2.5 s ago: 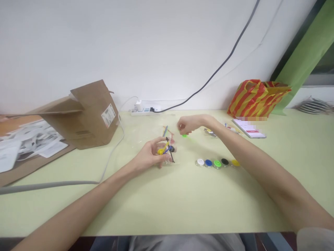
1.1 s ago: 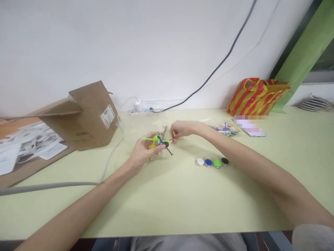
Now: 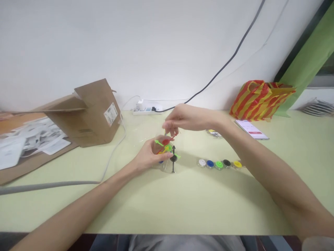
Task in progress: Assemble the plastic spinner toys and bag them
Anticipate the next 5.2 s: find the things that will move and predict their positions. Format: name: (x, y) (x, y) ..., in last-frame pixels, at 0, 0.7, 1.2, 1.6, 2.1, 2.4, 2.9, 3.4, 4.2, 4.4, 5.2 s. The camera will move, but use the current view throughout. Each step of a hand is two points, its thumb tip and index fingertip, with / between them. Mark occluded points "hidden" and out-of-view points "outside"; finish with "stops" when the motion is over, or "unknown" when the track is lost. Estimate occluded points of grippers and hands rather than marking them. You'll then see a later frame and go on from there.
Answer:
clear plastic bag of spinners: (166, 155) (165, 155) (164, 154) (164, 154) (161, 158) (164, 159) (163, 160) (169, 154) (221, 124) (220, 128) (220, 128)
assembled green spinner: (168, 147) (164, 148) (164, 147) (166, 147) (162, 152) (164, 155) (162, 155) (169, 150) hidden hidden hidden
assembled red spinner: (166, 142) (158, 146) (158, 144) (161, 145) (158, 149) (160, 152) (158, 152) (165, 149) hidden hidden hidden
left hand: (174, 155)/(173, 142) (162, 135)/(167, 134) (153, 130)/(155, 129) (156, 134)/(157, 134) (152, 136)/(156, 138) (149, 134)/(154, 142) (163, 137)/(162, 139) (163, 136)/(160, 140) (163, 140)/(160, 142) (163, 140)/(159, 142) (161, 145)/(167, 144)
right hand: (166, 131)/(172, 140) (172, 131)/(166, 127) (173, 127)/(169, 127) (176, 125)/(170, 129) (172, 130)/(169, 135) (169, 134)/(172, 137) (163, 135)/(165, 135) (169, 135)/(173, 136) (209, 109)/(211, 108) (211, 119)/(210, 114) (195, 113)/(191, 109)

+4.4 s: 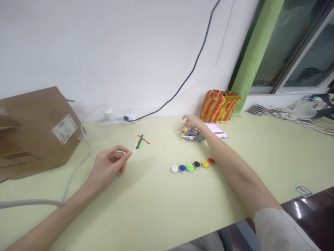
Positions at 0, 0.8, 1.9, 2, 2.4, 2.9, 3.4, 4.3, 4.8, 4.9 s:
white spinner base: (175, 168) (175, 168) (175, 168) (175, 168) (175, 168) (175, 168) (169, 166) (163, 159) stops
white spinner arrow: (134, 149) (134, 149) (134, 149) (134, 149) (127, 154) (145, 151) (169, 147) (158, 157) (161, 156) (161, 156)
left hand: (133, 155)/(129, 157) (132, 160)/(139, 158) (167, 184)/(174, 173) (167, 184)/(174, 172) (172, 181)/(174, 174) (170, 179)/(174, 172) (161, 174)/(171, 165) (154, 160)/(157, 156) (154, 158)/(158, 160) (154, 158)/(159, 160)
right hand: (184, 125)/(183, 121) (168, 121)/(163, 118) (139, 144)/(135, 146) (139, 144)/(139, 147) (134, 146)/(135, 150) (125, 148)/(128, 152) (174, 147)/(172, 151) (166, 152)/(163, 157) (168, 154)/(166, 158) (169, 153)/(168, 159)

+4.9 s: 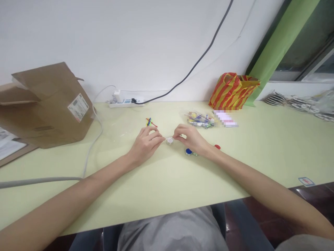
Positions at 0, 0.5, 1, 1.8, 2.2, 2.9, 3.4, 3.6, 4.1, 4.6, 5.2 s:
white spinner base: (170, 141) (170, 141) (170, 141) (171, 141) (170, 141) (174, 135) (179, 135) stops
blue spinner base: (189, 151) (189, 151) (189, 151) (189, 151) (189, 151) (189, 151) (189, 151) (187, 152) (172, 143) (171, 144) (171, 147)
left hand: (162, 140)/(166, 141) (160, 140)/(170, 141) (160, 141)/(170, 141) (162, 143)/(169, 142) (160, 142)/(170, 142) (158, 143)/(170, 140) (157, 143)/(169, 139) (157, 143)/(168, 139) (158, 146)/(166, 148) (159, 152)/(170, 152) (159, 157)/(165, 159)
right hand: (176, 136)/(175, 141) (178, 137)/(176, 143) (178, 137)/(174, 142) (177, 140)/(172, 144) (177, 140)/(173, 143) (177, 134)/(176, 136) (186, 141)/(186, 143) (192, 153)/(192, 155) (178, 149)/(176, 153) (177, 139)/(175, 142) (159, 120)/(153, 120)

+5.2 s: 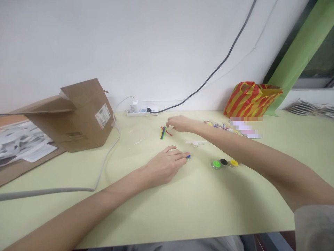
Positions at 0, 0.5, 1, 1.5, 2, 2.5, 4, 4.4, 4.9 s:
blue spinner arrow: (163, 132) (162, 134) (160, 132) (175, 129) (190, 147) (191, 149) (190, 151) (190, 153) (188, 152)
left hand: (176, 166)/(182, 170) (176, 166)/(186, 164) (177, 166)/(185, 168) (176, 162)/(189, 161) (177, 150)/(186, 147) (178, 151)/(186, 151) (179, 153)/(186, 154) stops
right hand: (174, 128)/(167, 128) (167, 129)/(164, 132) (167, 129)/(165, 132) (184, 129)/(183, 132) (191, 146)/(194, 154) (194, 149)/(189, 149) (192, 151)/(190, 154) (194, 153)/(192, 158) (187, 153)/(187, 155)

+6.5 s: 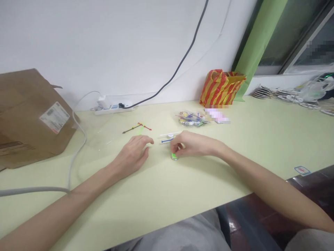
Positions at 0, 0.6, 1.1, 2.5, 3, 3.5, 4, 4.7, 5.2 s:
green spinner base: (174, 156) (163, 157) (160, 157) stops
green spinner arrow: (141, 128) (141, 128) (141, 128) (141, 128) (141, 128) (141, 128) (141, 128) (141, 128) (137, 134)
left hand: (147, 149)/(154, 144) (153, 162)/(166, 158) (150, 159)/(161, 158) (148, 156)/(161, 155) (148, 155)/(154, 159) (148, 155)/(152, 161) (134, 144)/(136, 153) (127, 138)/(136, 132) (134, 140)/(137, 141)
right hand: (177, 155)/(176, 158) (172, 141)/(168, 145) (171, 144)/(167, 149) (171, 147)/(167, 151) (171, 148)/(168, 152) (170, 149)/(168, 153) (170, 149)/(168, 154) (168, 152)/(161, 156) (167, 152)/(161, 155)

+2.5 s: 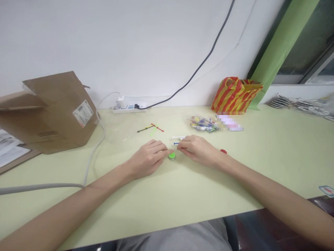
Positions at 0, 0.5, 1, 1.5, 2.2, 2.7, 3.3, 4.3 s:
green spinner arrow: (154, 130) (154, 130) (154, 130) (154, 130) (154, 130) (151, 133) (159, 136) (171, 151)
left hand: (162, 154)/(174, 155) (162, 154)/(167, 159) (162, 154)/(164, 160) (149, 142)/(149, 151) (142, 136)/(150, 132) (148, 138)/(150, 140) (153, 138)/(156, 134) (165, 151)/(165, 155)
right hand: (183, 149)/(179, 153) (183, 149)/(179, 154) (183, 150)/(179, 154) (183, 150)/(179, 155) (180, 153)/(174, 157) (180, 153)/(174, 156) (183, 144)/(172, 138) (178, 149)/(175, 153)

